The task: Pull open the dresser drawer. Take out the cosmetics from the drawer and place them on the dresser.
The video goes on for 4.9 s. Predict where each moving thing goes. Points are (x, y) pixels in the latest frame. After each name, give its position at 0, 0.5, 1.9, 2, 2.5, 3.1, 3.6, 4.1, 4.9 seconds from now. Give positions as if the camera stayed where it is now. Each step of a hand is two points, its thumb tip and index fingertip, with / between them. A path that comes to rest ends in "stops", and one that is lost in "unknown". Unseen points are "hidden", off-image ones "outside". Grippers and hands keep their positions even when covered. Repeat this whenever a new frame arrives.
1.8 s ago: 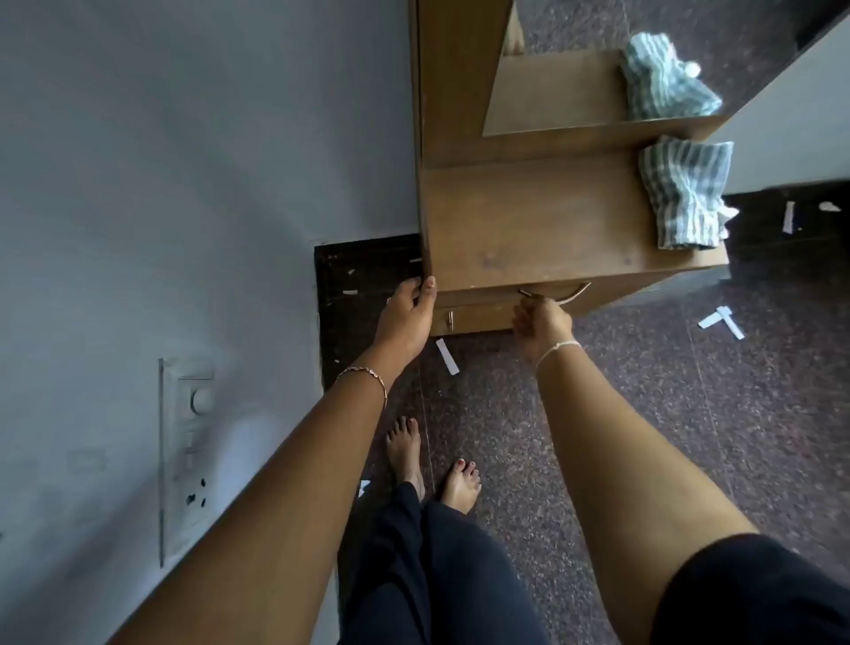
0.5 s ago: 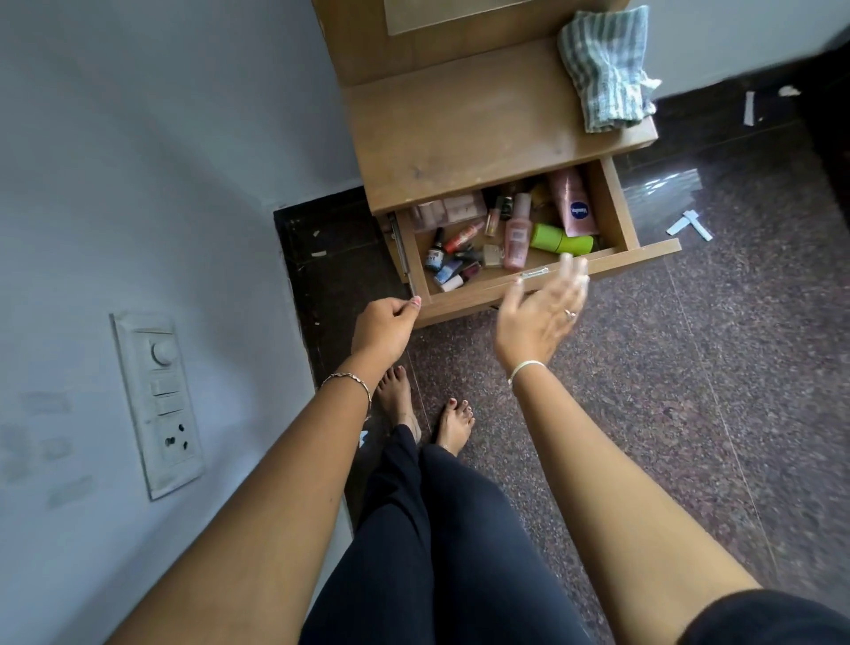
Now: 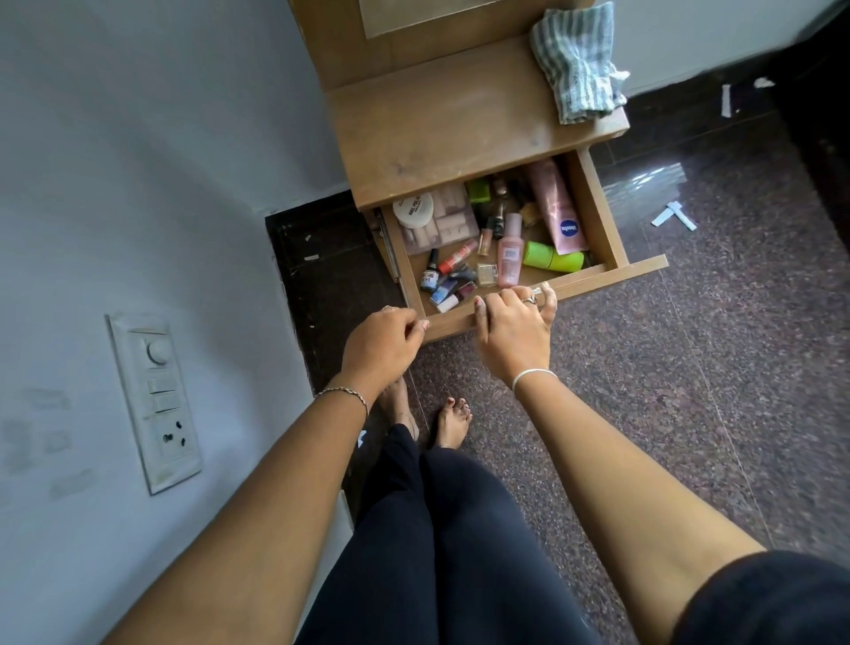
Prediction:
wooden dresser drawer: (498, 246) (505, 262) stops
round white jar: (413, 209) (413, 209) hidden hidden (460, 207) (498, 80) (509, 61) (505, 66) (505, 66)
left hand: (423, 320)/(417, 334) (454, 346)/(449, 346) (419, 250)/(437, 217) (416, 242)/(432, 216) (471, 248)/(451, 203) (511, 114)/(482, 73) (515, 92)/(493, 41) (453, 263)/(456, 245) (435, 278)/(435, 227)
right hand: (483, 298)/(487, 321) (493, 320)/(493, 340) (478, 246)/(486, 227) (475, 248)/(482, 232) (473, 209)/(467, 220) (511, 101)/(518, 99) (538, 143)/(542, 122) (486, 268)/(485, 253) (466, 237)/(481, 238)

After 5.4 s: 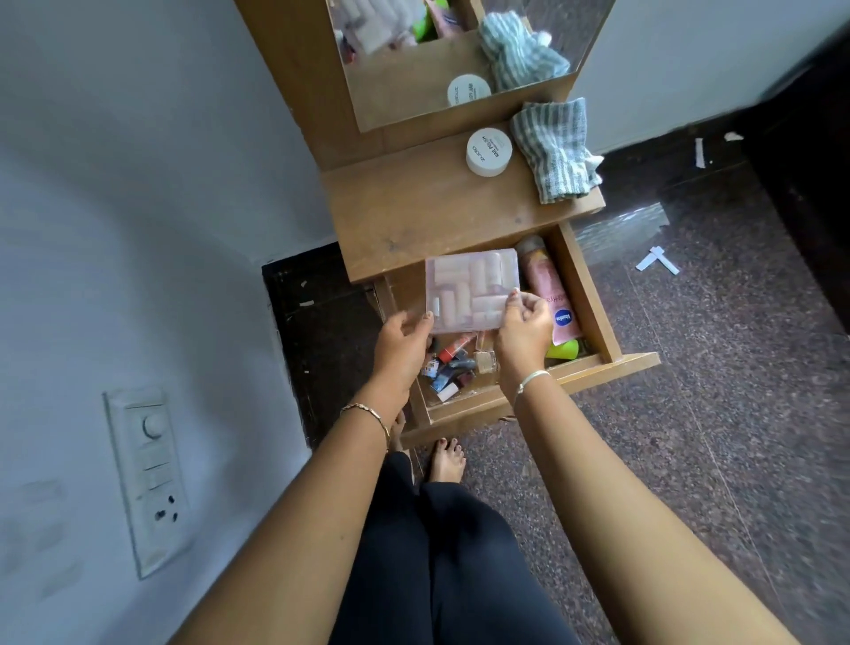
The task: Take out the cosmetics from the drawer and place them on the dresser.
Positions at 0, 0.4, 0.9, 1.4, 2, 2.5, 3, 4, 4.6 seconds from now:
clear plastic box: (471, 290) (405, 209) (377, 179) (382, 188) stops
black-capped bottle with blue label: (430, 366) (430, 366) (430, 366) (430, 366) hidden hidden (394, 250) (350, 161) (353, 154)
red-orange lip balm tube: (456, 347) (456, 347) (456, 347) (456, 347) (456, 347) (456, 349) (460, 245) (387, 156) (388, 155)
left hand: (431, 317)/(422, 311) (380, 242)/(381, 240) (354, 211)/(348, 201) (412, 294)/(413, 288) (429, 362)/(421, 358) (445, 357)/(426, 349) (410, 257)/(392, 253) (368, 171)/(344, 154) (388, 223)/(379, 214)
right hand: (511, 288)/(509, 297) (450, 196)/(448, 214) (425, 191)/(429, 196) (472, 286)/(476, 286) (478, 353)/(470, 342) (486, 347)/(477, 340) (456, 244)/(465, 242) (413, 144)/(417, 151) (442, 203)/(445, 209)

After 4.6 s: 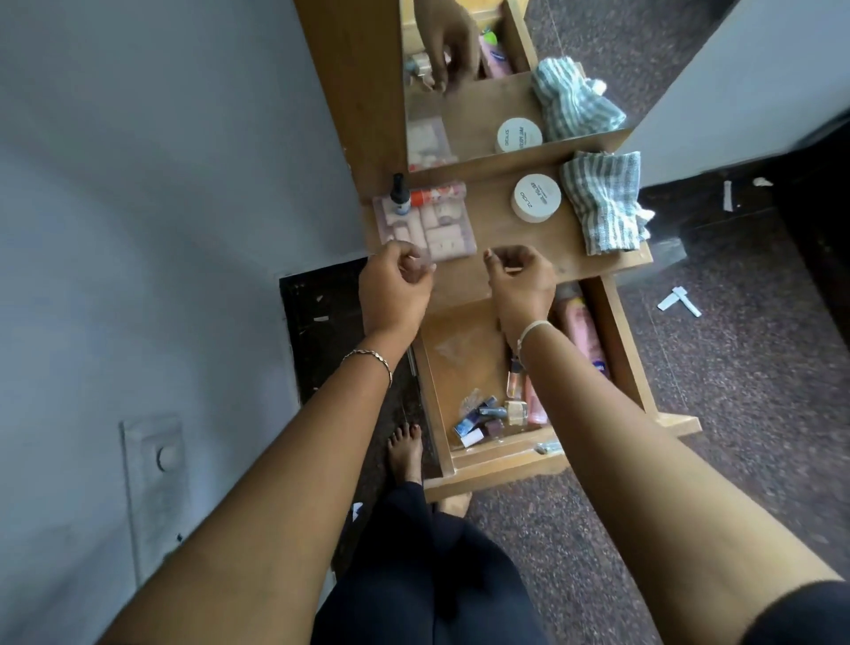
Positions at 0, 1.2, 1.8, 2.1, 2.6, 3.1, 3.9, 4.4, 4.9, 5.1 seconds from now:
small purple spray bottle: (470, 422) hidden (481, 334) (437, 265) (409, 221) (405, 210) stops
clear nail polish with black cap: (511, 412) (501, 407) (529, 332) (496, 267) (453, 207) (444, 203) stops
maroon nail polish with white cap: (481, 434) (481, 434) (481, 434) (481, 434) (481, 434) (481, 434) (481, 434) (481, 434) (488, 427) (487, 416)
left hand: (432, 268)/(423, 258) (471, 421)/(463, 416) (478, 356)/(466, 340) (445, 293)/(433, 274) (415, 239)/(400, 222) (414, 228)/(401, 214) (493, 395)/(483, 374) (476, 429)/(470, 416) (471, 423)/(473, 402) (483, 412)/(476, 404)
right hand: (489, 251)/(490, 256) (518, 408)/(506, 397) (534, 330)/(543, 323) (498, 268)/(506, 263) (455, 216)/(462, 205) (444, 210)/(451, 196) (515, 369)/(522, 381) (527, 405)/(504, 385) (518, 409)/(516, 385) (528, 390)/(530, 379)

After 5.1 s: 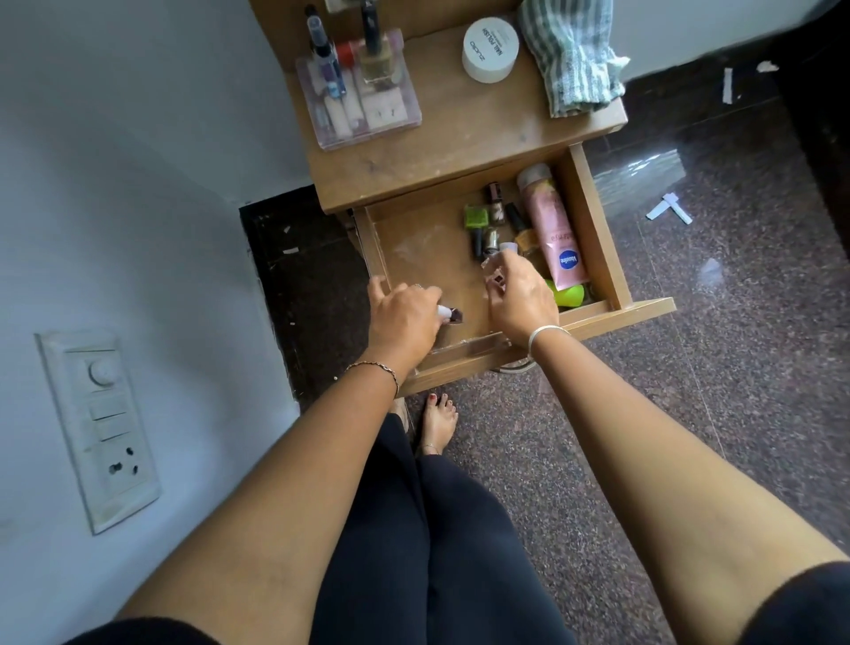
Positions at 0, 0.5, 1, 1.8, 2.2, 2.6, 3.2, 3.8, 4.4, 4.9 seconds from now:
maroon nail polish with white cap: (449, 314) (361, 190) (312, 104) (324, 83) stops
peach cosmetic vial with black cap: (493, 270) (483, 178) (388, 101) (376, 87) stops
small pink bottle: (509, 253) (509, 253) (509, 253) (509, 253) (509, 253) (509, 253) (509, 279) (498, 245) (444, 84) (448, 69)
left hand: (443, 309)/(436, 301) (368, 184)/(354, 181) (322, 99)/(305, 92) (334, 89)/(312, 68) (363, 149)/(330, 119) (481, 274)/(469, 255) (497, 297)/(484, 290) (507, 269)/(485, 258) (457, 134)/(447, 106) (449, 141)/(447, 106)
right hand: (491, 282)/(492, 271) (496, 176)/(495, 180) (403, 103)/(407, 104) (413, 91)/(413, 87) (482, 137)/(479, 143) (548, 272)/(531, 263) (507, 298)/(515, 280) (487, 285)/(502, 243) (456, 97)/(475, 103) (486, 130)/(488, 107)

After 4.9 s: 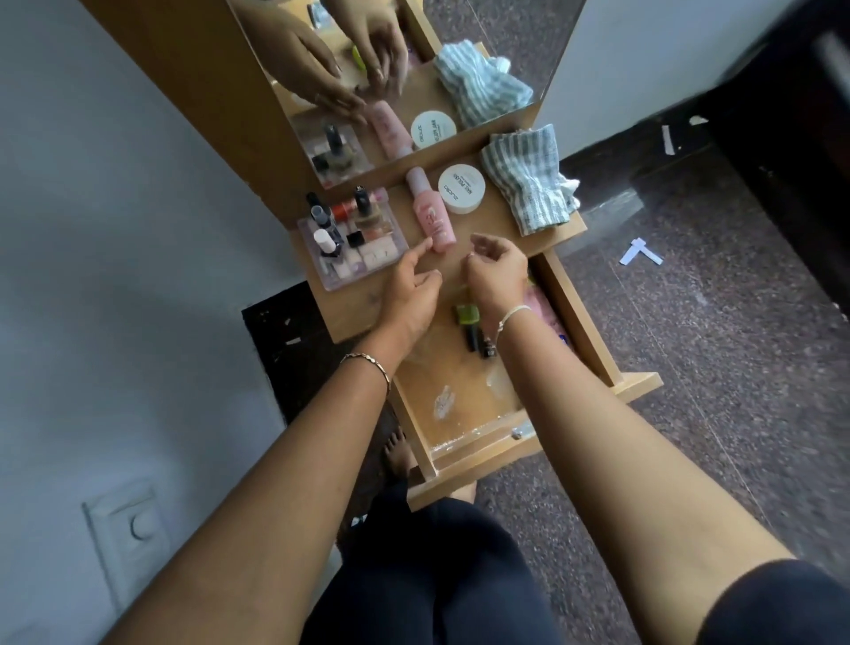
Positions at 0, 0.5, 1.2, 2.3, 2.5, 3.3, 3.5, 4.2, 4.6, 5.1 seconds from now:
green nail polish with black cap: (467, 319) (467, 319) (468, 318) (415, 324) (379, 305) (371, 249) stops
metallic gold nail polish: (486, 342) (486, 342) (486, 337) (493, 329) (451, 306) (396, 232) (396, 231) (389, 235) stops
left hand: (439, 275)/(432, 243) (454, 344)/(464, 325) (467, 334)/(457, 315) (416, 319)/(404, 315) (378, 299)/(362, 287) (372, 239)/(356, 226) (373, 237)/(356, 220) (386, 260)/(355, 223) (495, 355)/(491, 343) (533, 387)/(520, 355)
right hand: (469, 258)/(468, 240) (518, 344)/(514, 333) (487, 351)/(498, 336) (484, 343)/(495, 312) (453, 310)/(468, 287) (409, 237)/(400, 216) (408, 240)/(398, 217) (446, 284)/(448, 250) (581, 369)/(557, 361) (572, 373)/(578, 357)

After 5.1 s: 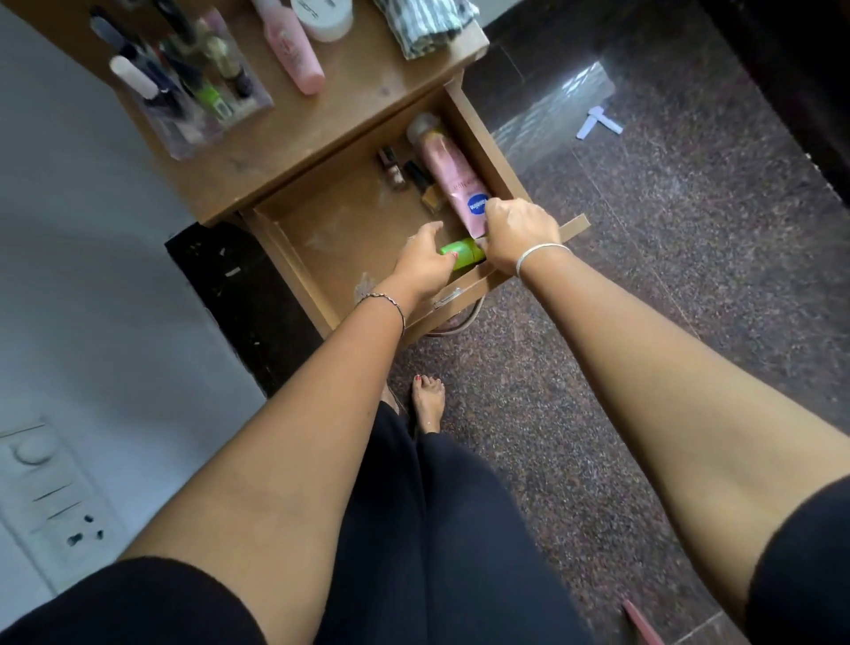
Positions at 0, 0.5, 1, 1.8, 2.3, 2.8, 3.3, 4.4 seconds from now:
lime green bottle: (462, 253) (464, 258) (441, 259) (298, 175) (249, 154) (229, 152) (218, 144) (221, 135)
pink Nivea tube: (453, 176) (449, 173) (458, 167) (463, 164) (399, 138) (358, 124) (361, 120) (357, 115)
left hand: (452, 255)/(438, 225) (466, 264)/(448, 257) (434, 275)/(416, 272) (329, 207)/(302, 193) (286, 183)/(249, 170) (261, 181)/(221, 160) (252, 169)/(208, 145) (256, 171)/(208, 154)
right hand: (492, 231)/(499, 215) (470, 228)/(491, 205) (505, 204)/(508, 199) (514, 189)/(501, 190) (416, 194)/(410, 195) (329, 177)/(328, 181) (301, 158)/(298, 181) (318, 117)/(356, 133)

